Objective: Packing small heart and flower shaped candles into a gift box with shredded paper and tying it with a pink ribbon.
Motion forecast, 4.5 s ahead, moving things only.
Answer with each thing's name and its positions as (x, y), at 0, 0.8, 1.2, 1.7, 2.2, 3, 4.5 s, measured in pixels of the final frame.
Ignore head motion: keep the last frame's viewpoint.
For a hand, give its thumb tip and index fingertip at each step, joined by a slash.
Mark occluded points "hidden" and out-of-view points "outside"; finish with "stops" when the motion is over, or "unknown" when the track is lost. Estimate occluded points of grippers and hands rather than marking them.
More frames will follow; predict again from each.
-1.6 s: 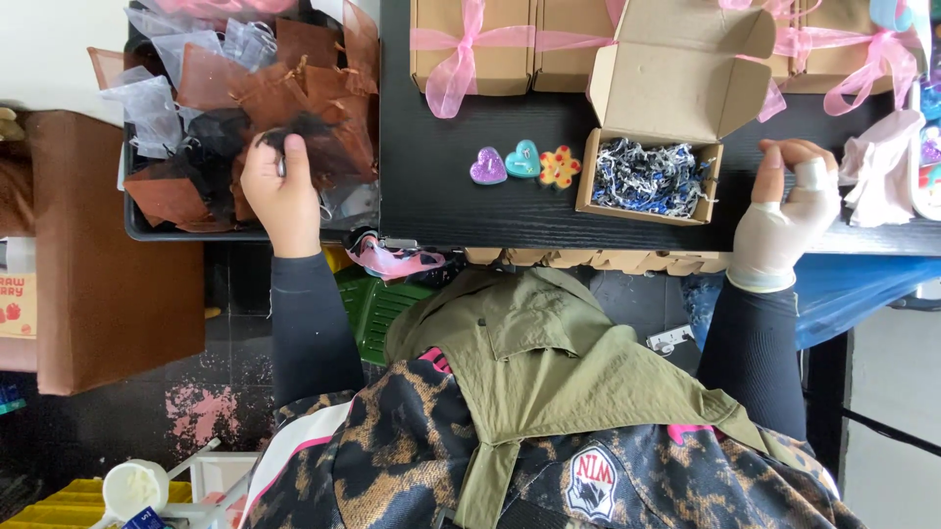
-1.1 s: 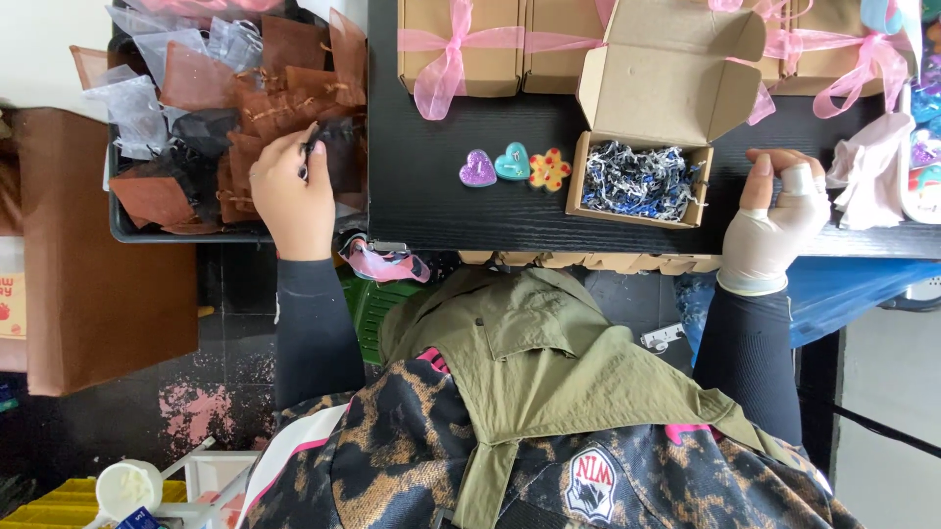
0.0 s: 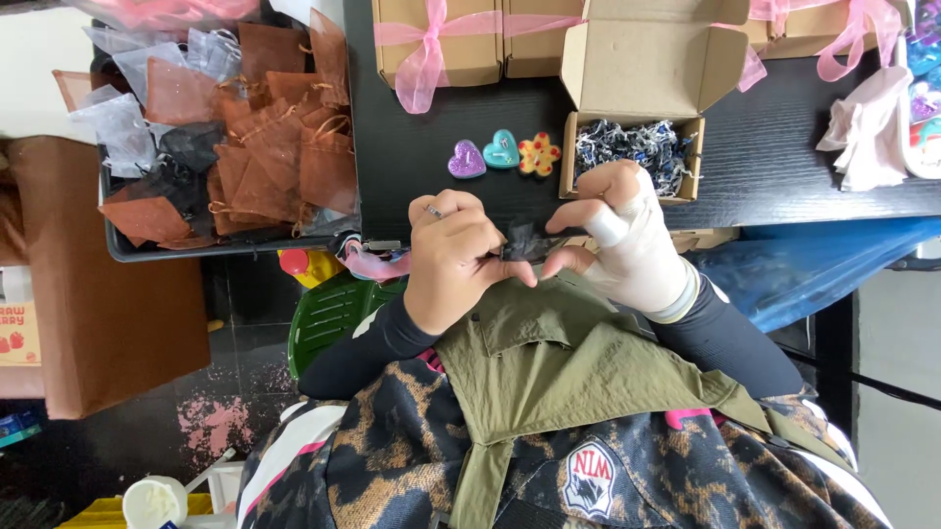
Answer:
black organza pouch: (525, 242) (519, 292) (526, 262) (529, 275) (516, 256) (517, 263) (502, 242)
yellow and red flower candle: (538, 154) (538, 154) (538, 154) (538, 154) (538, 154) (538, 154) (535, 242)
left hand: (541, 281)/(492, 252) (501, 305)/(545, 235) (553, 293)/(562, 259) (556, 308)/(560, 278) (541, 288)/(504, 247) (535, 283)/(526, 243) (514, 254)/(496, 236)
right hand: (539, 272)/(556, 216) (539, 288)/(541, 259) (541, 267)/(559, 241) (556, 302)/(582, 288) (548, 306)/(526, 230) (528, 302)/(529, 286) (533, 281)/(549, 220)

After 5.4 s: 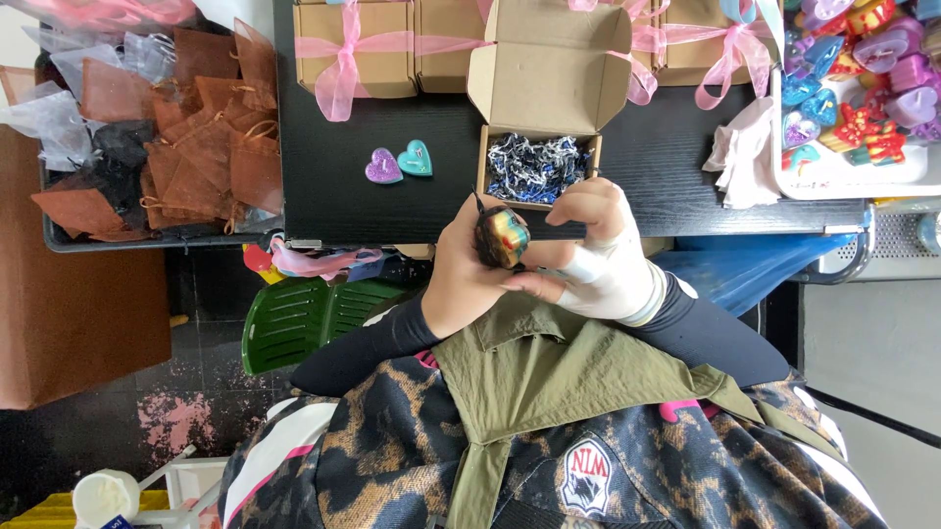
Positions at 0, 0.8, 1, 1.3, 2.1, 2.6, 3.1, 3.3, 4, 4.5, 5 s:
black organza pouch: (498, 238) (524, 275) (516, 259) (509, 262) (539, 221) (559, 166) (541, 169) (544, 168) (543, 165) (547, 174) (542, 174)
yellow and red flower candle: (507, 235) (517, 293) (507, 269) (499, 268) (536, 230) (554, 182) (540, 190) (536, 185) (543, 175) (548, 185) (543, 185)
teal heart candle: (415, 159) (415, 159) (415, 159) (415, 159) (415, 159) (415, 159) (415, 159) (415, 159) (415, 159) (415, 159) (435, 156)
white organza pouch: hidden hidden hidden hidden hidden (426, 209) (428, 213) (427, 213) (442, 210) (439, 211) (356, 201)
left hand: (540, 266)/(510, 224) (505, 259)/(539, 262) (504, 223)/(531, 232) (485, 208)/(511, 201) (498, 214)/(502, 176) (509, 207)/(516, 194) (511, 212)/(518, 201) (512, 212)/(518, 201) (547, 221)/(546, 190) (534, 224)/(538, 194) (458, 175)/(426, 133)
right hand: (509, 296)/(530, 253) (545, 303)/(565, 272) (543, 278)/(560, 257) (541, 283)/(555, 259) (545, 242)/(553, 213) (557, 173)/(562, 141) (534, 181)/(547, 146) (536, 176)/(566, 141) (565, 203)/(574, 181) (564, 221)/(593, 178) (592, 211)/(613, 173)

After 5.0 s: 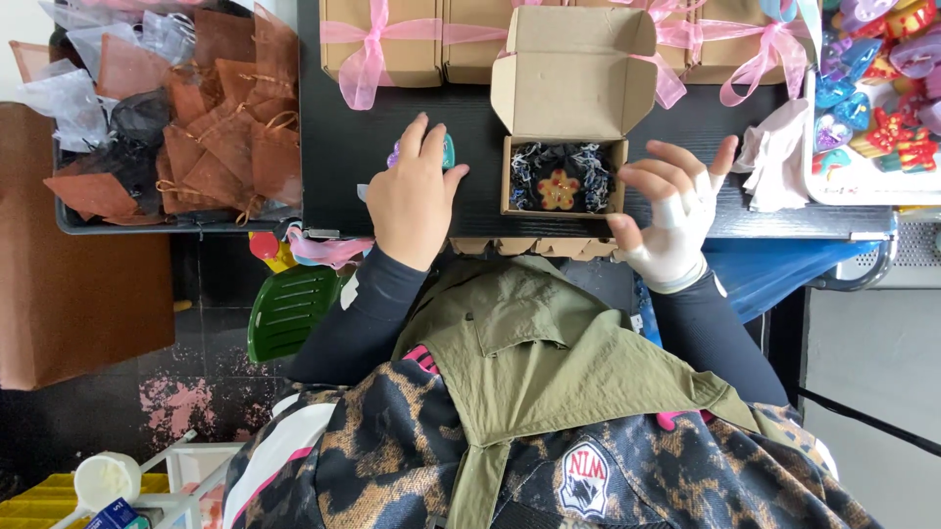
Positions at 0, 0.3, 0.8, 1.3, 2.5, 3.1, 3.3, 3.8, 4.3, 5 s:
teal heart candle: (445, 150) (511, 192) (586, 239) (537, 266) (581, 288) (579, 300) (577, 296) (625, 244) (571, 259) (525, 284)
white organza pouch: (363, 193) (402, 204) (493, 232) (493, 233) (549, 283) (527, 300) (529, 299) (549, 258) (548, 263) (539, 276)
left hand: (467, 170)/(437, 126) (525, 218)/(501, 158) (508, 250)/(509, 153) (442, 223)/(480, 142) (539, 240)/(537, 192) (498, 209)/(537, 171) (531, 293)/(579, 234) (547, 286)/(567, 236) (561, 289)/(564, 237) (536, 233)/(558, 248)
right hand: (601, 212)/(624, 174) (618, 228)/(611, 219) (590, 272)/(575, 209) (538, 298)/(520, 247) (592, 324)/(560, 280) (580, 325)/(555, 286) (581, 314)/(559, 280) (603, 289)/(612, 227) (565, 287)/(593, 245) (568, 300)/(583, 278)

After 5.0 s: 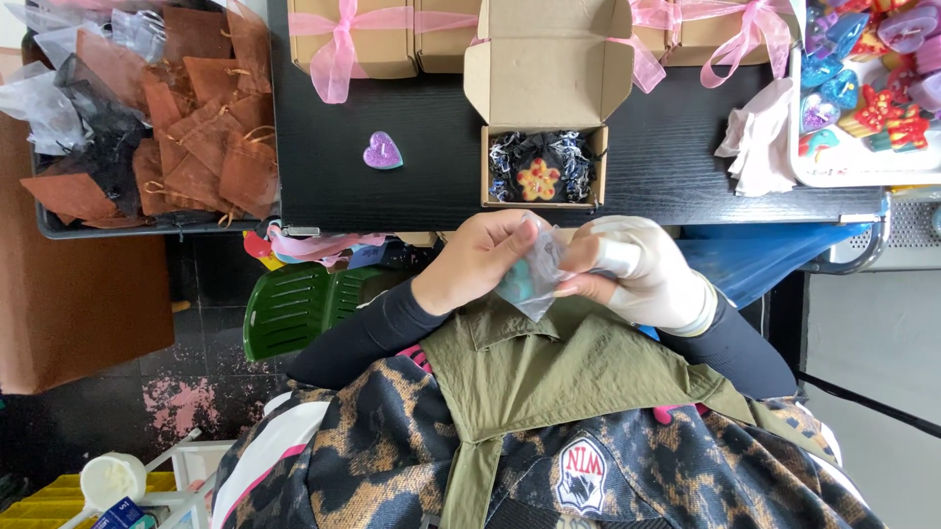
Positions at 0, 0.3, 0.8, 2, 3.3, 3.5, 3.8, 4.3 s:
teal heart candle: (516, 281) (499, 257) (516, 249) (570, 168) (608, 177) stops
white organza pouch: (531, 272) (516, 252) (529, 248) (562, 154) (604, 168) stops
white organza pouch: hidden hidden hidden hidden (168, 37) (128, 20) (138, 36) (484, 232)
left hand: (526, 229)/(550, 242) (496, 192)/(525, 203) (487, 191)/(512, 189) (516, 216)/(528, 205) (170, 42)/(153, 39) (126, 19)/(126, 13) (95, 11)/(92, 5) (436, 189)/(416, 191)
right hand: (559, 296)/(574, 274) (562, 288)/(583, 269) (519, 292)/(534, 228) (564, 149)/(570, 127) (677, 159)/(687, 150) (678, 161)/(681, 155) (675, 161)/(678, 159) (676, 186)/(672, 193)

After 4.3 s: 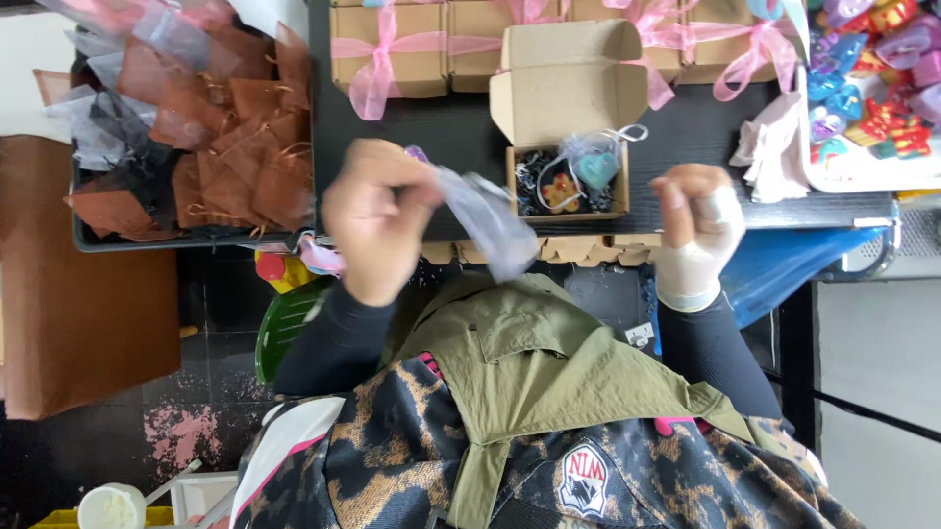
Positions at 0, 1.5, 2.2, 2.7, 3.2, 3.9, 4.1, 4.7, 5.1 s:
purple heart candle: (416, 156) (422, 165) (463, 180) (488, 228) (457, 220) (451, 254) (453, 257) (538, 204) (511, 168)
white organza pouch: (488, 223) (414, 227) (407, 217) (470, 234) (466, 228) (472, 248) (468, 257) (550, 197) (514, 165)
left hand: (443, 182)/(425, 184) (451, 261)/(441, 236) (427, 221)/(413, 197) (466, 244)/(469, 208) (512, 264)/(482, 218) (439, 193)/(480, 175) (416, 182)/(446, 152) (473, 187)/(473, 154) (511, 219)/(502, 209)
right hand: (670, 186)/(666, 193) (458, 222)/(433, 184) (459, 213)/(462, 156) (478, 281)/(501, 198) (473, 280)/(478, 229) (511, 268)/(530, 244) (560, 303)/(593, 281) (546, 203)/(550, 182) (538, 146)/(518, 133)

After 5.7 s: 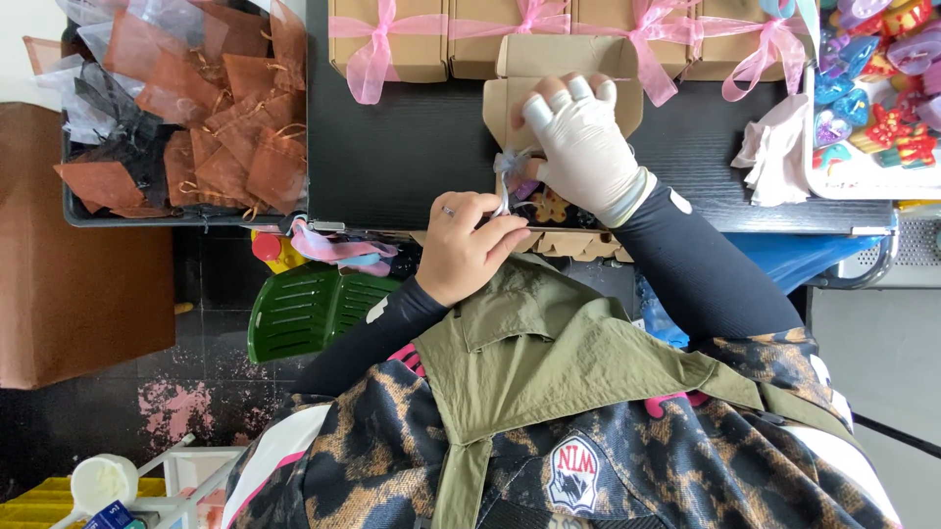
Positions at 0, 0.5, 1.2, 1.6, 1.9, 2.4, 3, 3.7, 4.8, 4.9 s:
black organza pouch: (548, 203) (548, 203) (548, 203) (548, 203) (548, 203) (555, 218) (562, 228) (572, 234) hidden hidden
yellow and red flower candle: (548, 207) (548, 207) (548, 207) (548, 207) (548, 207) (554, 223) (562, 235) (572, 239) hidden hidden
teal heart candle: (597, 181) (597, 181) (585, 185) (590, 186) (590, 186) (587, 201) (596, 216) (600, 218) hidden hidden
purple heart candle: (523, 185) (527, 182) (523, 184) (524, 182) (524, 182) (512, 202) (520, 211) (527, 217) hidden hidden
white organza pouch: (594, 173) (594, 173) (582, 177) (586, 179) (586, 179) (581, 193) (590, 208) (593, 210) hidden hidden
white organza pouch: (516, 173) (524, 176) (518, 175) (520, 175) (520, 175) (508, 193) (517, 202) (527, 208) hidden hidden
cardboard gift box with shredded paper: (560, 165) (560, 165) (560, 165) (560, 165) (573, 162) (567, 181) (578, 199) (592, 212) (595, 225) (592, 229)
left hand: (524, 232)/(517, 224) (540, 235)/(518, 228) (539, 248)/(510, 225) (499, 206)/(472, 166) (539, 252)/(471, 115) (532, 252)/(477, 144) (541, 263)/(502, 158) (555, 271)/(519, 170) (543, 280)/(517, 182) (549, 288)/(527, 198)
right hand: (526, 173)/(522, 131) (587, 203)/(612, 134) (590, 210)/(601, 191) (581, 227)/(601, 197) (691, 167)/(669, 116) (662, 208)/(649, 156) (643, 201)/(635, 161) (623, 222)/(634, 157) (601, 289)/(647, 184) (603, 287)/(641, 203)

